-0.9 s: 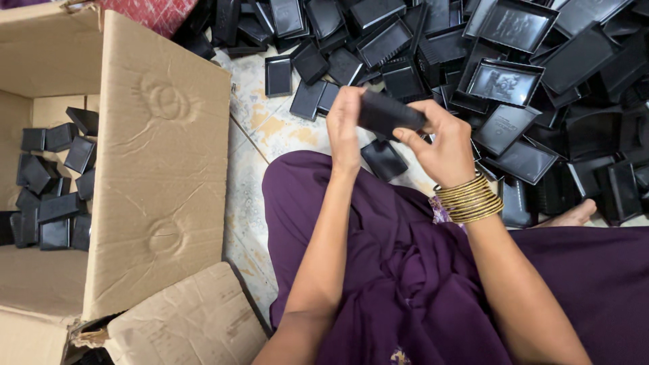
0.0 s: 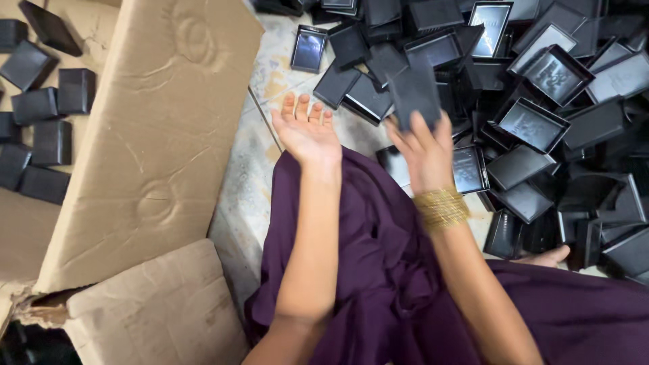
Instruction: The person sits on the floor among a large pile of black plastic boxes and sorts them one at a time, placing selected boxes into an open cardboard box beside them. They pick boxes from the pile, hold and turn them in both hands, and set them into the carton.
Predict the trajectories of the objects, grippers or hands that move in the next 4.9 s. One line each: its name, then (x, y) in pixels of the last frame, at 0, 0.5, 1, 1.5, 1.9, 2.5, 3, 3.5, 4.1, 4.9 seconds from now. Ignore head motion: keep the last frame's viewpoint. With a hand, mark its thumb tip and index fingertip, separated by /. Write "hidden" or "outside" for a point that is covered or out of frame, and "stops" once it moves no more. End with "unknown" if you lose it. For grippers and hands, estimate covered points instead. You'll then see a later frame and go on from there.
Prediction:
black plastic box half: (414, 96) (432, 110) (450, 123) (444, 142) (437, 124) (437, 124) (437, 121) (416, 132) hidden hidden
black plastic box half: hidden hidden (493, 108) (485, 134) (454, 129) (457, 126) (449, 125) (410, 145) hidden hidden
black plastic box half: hidden hidden hidden hidden hidden hidden hidden hidden (428, 99) outside
left hand: (274, 109)/(293, 93) (287, 100)/(296, 96) (424, 108)/(446, 129) (421, 111)/(459, 130) (429, 112)/(444, 87) (434, 112)/(447, 86) (424, 111)/(441, 86) (391, 97)/(383, 118) (308, 92)/(334, 74) (319, 90)/(330, 86)
right hand: (415, 116)/(419, 100) (439, 40)/outside (490, 112)/(502, 95) (486, 157)/(495, 144) (447, 145)/(490, 95) (444, 137)/(491, 90) (423, 150)/(474, 86) (424, 155)/(435, 134) (434, 110)/(431, 103) outside

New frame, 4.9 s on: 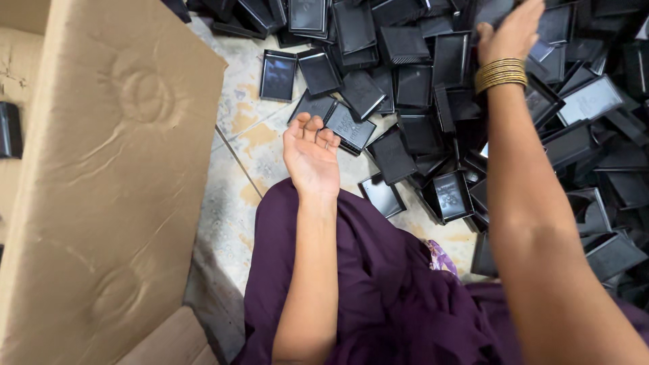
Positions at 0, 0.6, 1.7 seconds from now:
black plastic box half: (491, 14) (407, 57) (429, 160)
left hand: (293, 124)/(305, 119) (302, 117)/(313, 113) (414, 144)/(428, 115)
right hand: (484, 12)/outside (406, 72)/(421, 9) (416, 194)/(452, 139)

